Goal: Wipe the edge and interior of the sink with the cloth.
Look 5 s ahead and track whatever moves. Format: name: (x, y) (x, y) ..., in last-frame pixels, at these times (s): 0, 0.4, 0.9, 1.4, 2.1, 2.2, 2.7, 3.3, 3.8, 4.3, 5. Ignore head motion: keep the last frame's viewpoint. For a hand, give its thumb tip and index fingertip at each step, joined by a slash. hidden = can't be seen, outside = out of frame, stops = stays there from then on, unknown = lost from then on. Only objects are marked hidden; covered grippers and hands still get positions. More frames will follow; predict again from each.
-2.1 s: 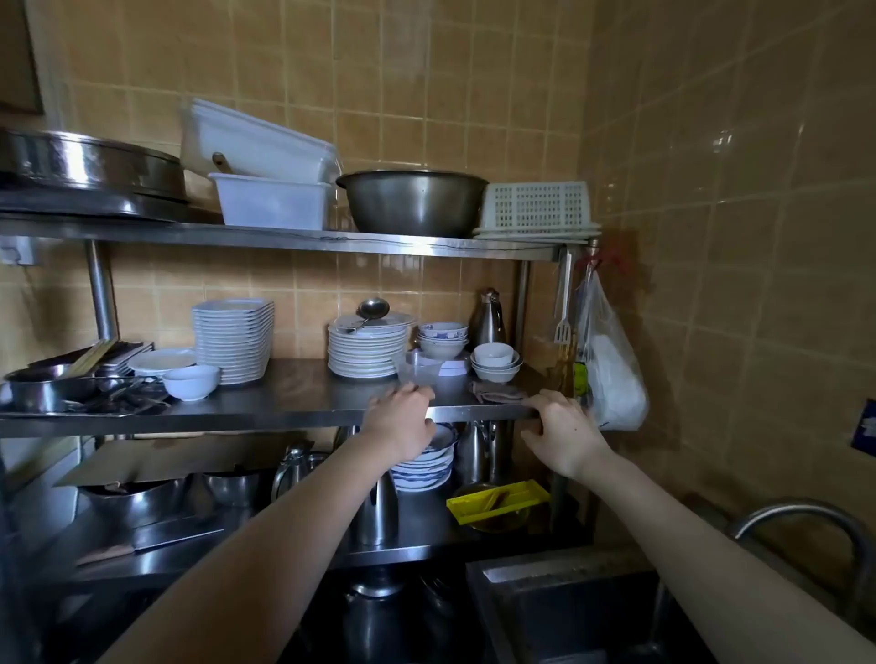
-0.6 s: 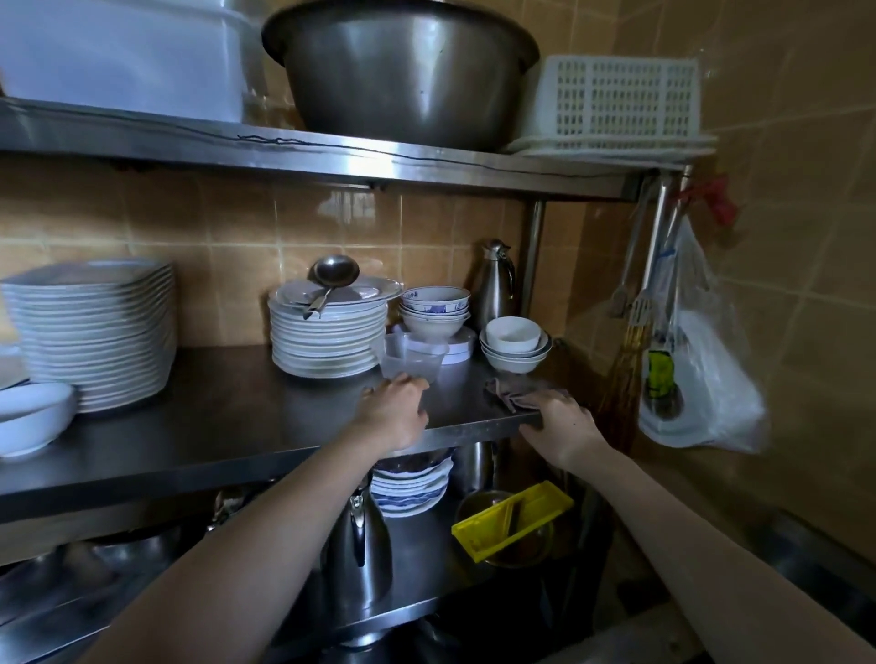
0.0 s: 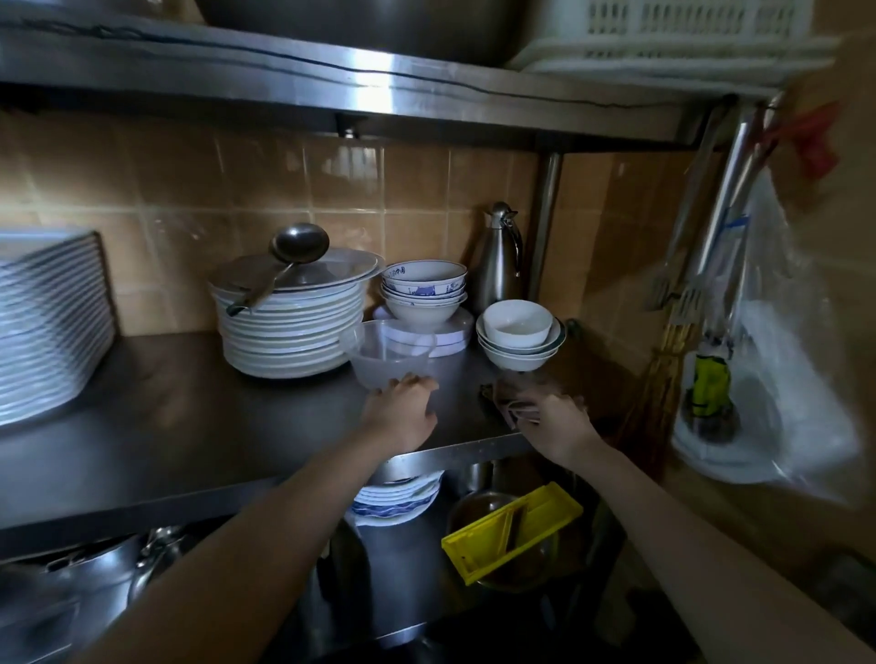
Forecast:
brown cloth: (520, 398) (523, 401) (520, 406) (526, 413) (667, 478) (687, 507) (715, 656) outside outside outside outside
left hand: (432, 409)/(435, 383) (435, 396)/(439, 373) (436, 383)/(443, 367) (444, 387)/(452, 375) (550, 443)/(561, 431) (565, 464)/(576, 450) (584, 574)/(595, 561) outside/(557, 661) outside stops
right hand: (518, 417)/(508, 401) (510, 412)/(510, 390) (504, 406)/(511, 388) (532, 410)/(524, 398) (679, 475)/(665, 456) (701, 505)/(686, 481) (741, 662)/(724, 631) outside outside outside outside

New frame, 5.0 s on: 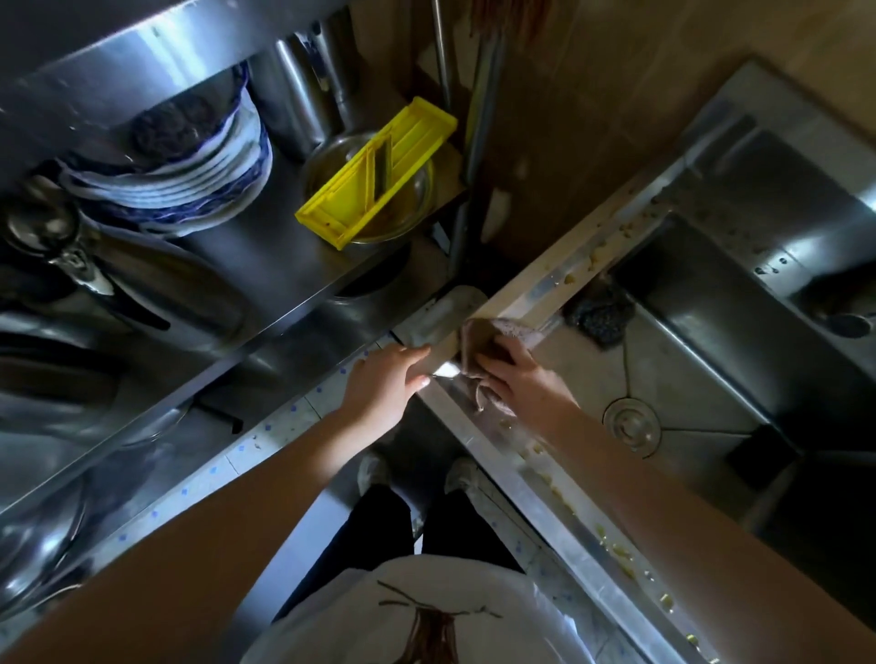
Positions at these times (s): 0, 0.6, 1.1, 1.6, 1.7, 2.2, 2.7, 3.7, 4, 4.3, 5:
brown cloth: (495, 350) (553, 280) (528, 300) (568, 259) (555, 270) (614, 224) (611, 221) (677, 173) (724, 213) (766, 252) (748, 239)
left hand: (427, 372)/(427, 338) (428, 369)/(427, 328) (467, 334)/(459, 302) (497, 306)/(485, 275) (504, 305)/(492, 274) (524, 286)/(522, 260) (548, 269)/(546, 245) (601, 226)/(607, 200) (613, 216)/(617, 190) stops
right hand: (490, 384)/(480, 362) (542, 294)/(534, 280) (530, 321)/(521, 300) (558, 286)/(551, 262) (545, 301)/(540, 277) (597, 244)/(596, 217) (605, 239)/(598, 215) (669, 187)/(676, 167) (711, 224)/(726, 207) (754, 266)/(768, 249) (722, 256)/(734, 234)

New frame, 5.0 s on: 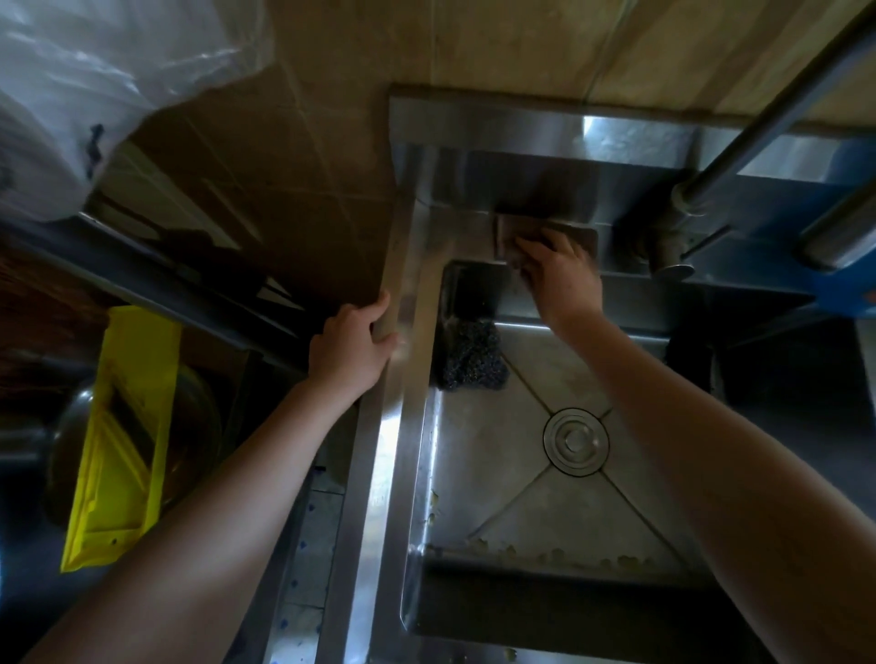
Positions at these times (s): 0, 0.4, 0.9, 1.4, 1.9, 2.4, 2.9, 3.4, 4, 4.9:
brown cloth: (534, 240) (544, 237) (434, 234) (438, 250) (538, 246) (436, 258) (408, 391) (402, 422) (387, 578) outside
left hand: (399, 329)/(384, 286) (400, 329)/(386, 284) (400, 330)/(386, 287) (388, 346)/(374, 303) (364, 370)/(351, 329) (345, 398)/(338, 359) (344, 447)/(340, 405) (344, 540)/(333, 487) (322, 656)/(311, 597) outside/(321, 618)
right hand: (524, 271)/(519, 240) (537, 260)/(536, 237) (430, 260)/(417, 236) (437, 271)/(426, 239) (537, 250)/(532, 240) (431, 267)/(420, 266) (413, 411)/(393, 396) (415, 432)/(395, 426) (402, 584)/(374, 580) outside

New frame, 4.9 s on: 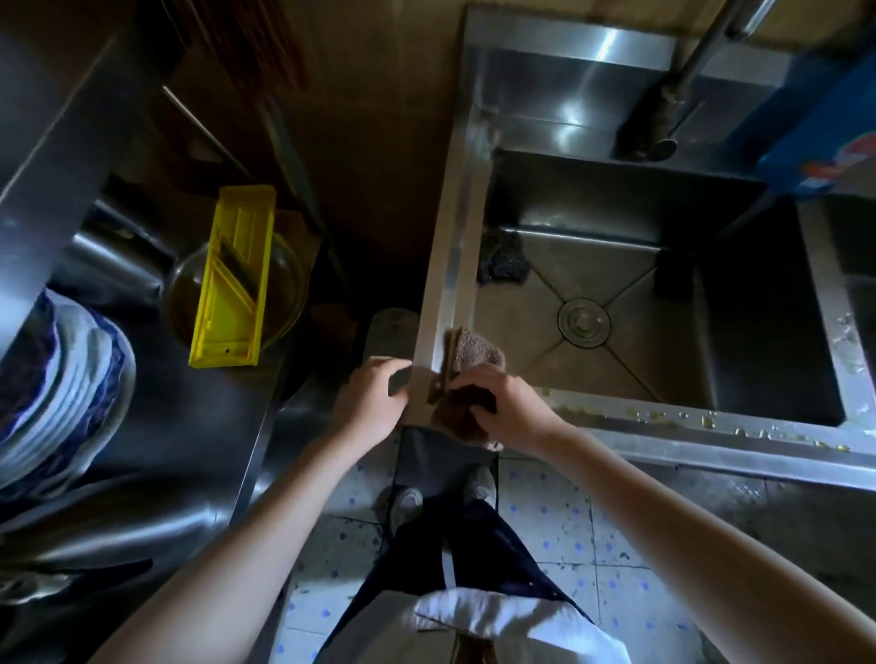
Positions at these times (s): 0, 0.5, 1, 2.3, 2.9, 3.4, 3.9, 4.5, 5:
brown cloth: (465, 381) (471, 375) (514, 388) (605, 404) (692, 416) (797, 429) (770, 427) (839, 430) (839, 414)
left hand: (413, 381)/(410, 360) (424, 386)/(419, 342) (434, 392)/(440, 350) (526, 432)/(522, 380) (629, 446)/(611, 387) (683, 444)/(652, 389) (723, 449)/(694, 391) (779, 440)/(741, 399) (793, 437)/(754, 423)
right hand: (480, 410)/(451, 387) (464, 404)/(465, 379) (504, 418)/(504, 399) (602, 432)/(593, 412) (687, 449)/(675, 428) (802, 458)/(787, 435) (764, 461)/(751, 436) (859, 466)/(829, 439) (871, 454)/(843, 424)

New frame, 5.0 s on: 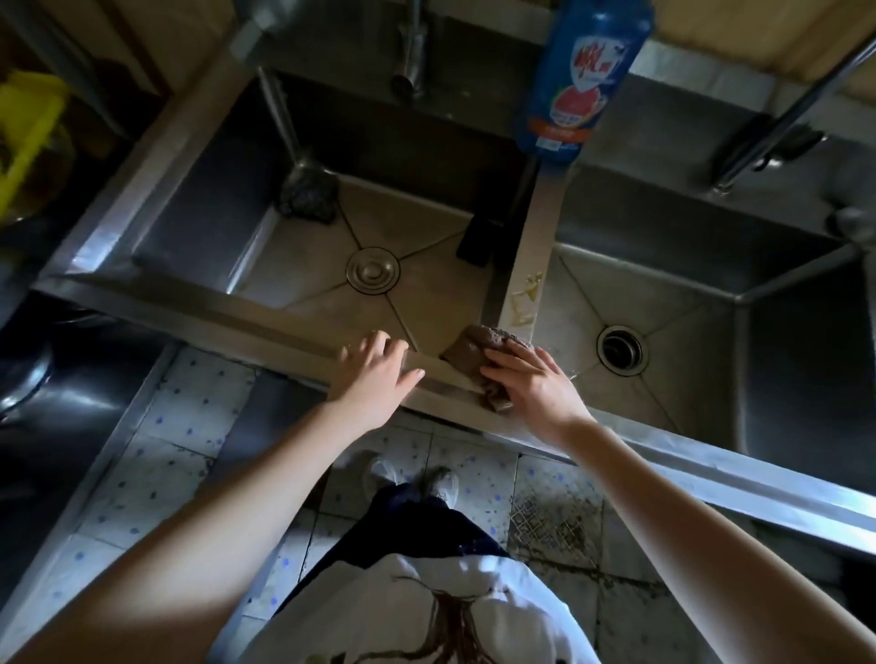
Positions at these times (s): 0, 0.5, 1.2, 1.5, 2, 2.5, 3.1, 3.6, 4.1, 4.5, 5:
brown cloth: (485, 359) (491, 333) (510, 268) (517, 245) (523, 211) (511, 252) (531, 193) (511, 286) (498, 337) (487, 354) (474, 344)
left hand: (418, 368)/(400, 355) (407, 358)/(399, 349) (487, 358)/(458, 336) (496, 338)/(470, 326) (506, 331)/(491, 335) (526, 356)/(493, 339) (482, 347)/(456, 324) (454, 361)/(436, 347) (428, 369)/(418, 354) (396, 371)/(387, 352) (400, 352)/(389, 333)
right hand: (502, 401)/(485, 369) (518, 369)/(490, 349) (546, 285)/(511, 268) (539, 268)/(511, 250) (550, 221)/(523, 206) (551, 264)/(513, 250) (552, 202)/(527, 195) (533, 305)/(506, 293) (512, 368)/(496, 356) (496, 393)/(479, 378) (484, 334)/(496, 338)

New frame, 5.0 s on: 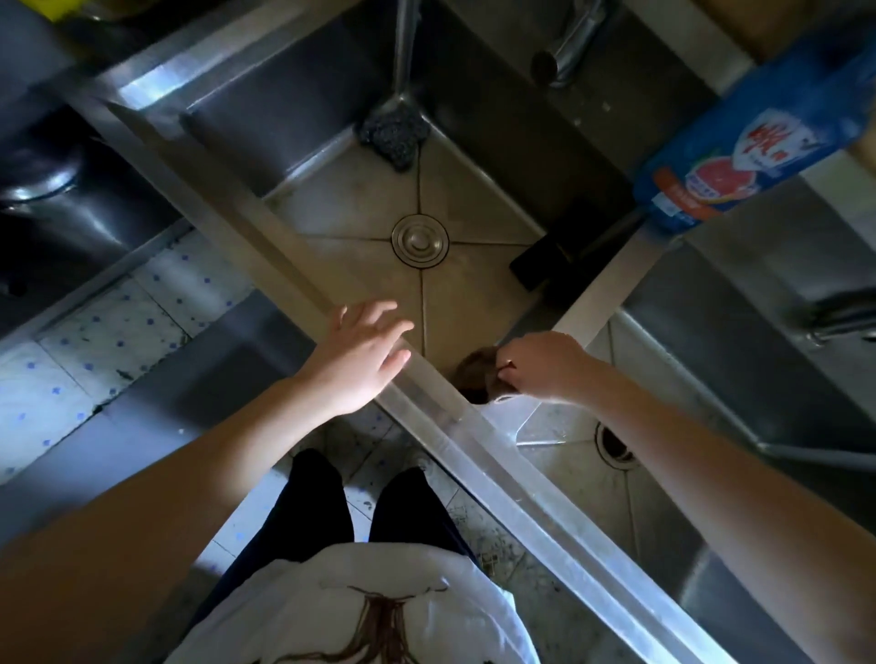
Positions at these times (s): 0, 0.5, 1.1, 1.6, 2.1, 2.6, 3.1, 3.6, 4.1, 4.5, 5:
brown cloth: (485, 375) (505, 361) (502, 358) (529, 363) (530, 372) (524, 375) (547, 355) (493, 331) (491, 370) (479, 376) (482, 370)
left hand: (405, 350)/(405, 323) (401, 337)/(399, 312) (410, 345)/(408, 324) (426, 359)/(425, 340) (435, 365)/(433, 345) (428, 372)/(427, 353) (418, 367)/(415, 352) (413, 364)/(409, 349) (414, 353)/(410, 337) (412, 351)/(410, 332) (414, 359)/(407, 342)
right hand: (499, 370)/(509, 380) (505, 364)/(519, 355) (524, 355)/(520, 349) (571, 386)/(568, 386) (558, 408)/(554, 384) (535, 385)/(514, 363) (543, 308)/(538, 300) (518, 326)/(505, 316) (476, 352)/(500, 349) (492, 377)/(485, 366) (498, 371)/(500, 374)

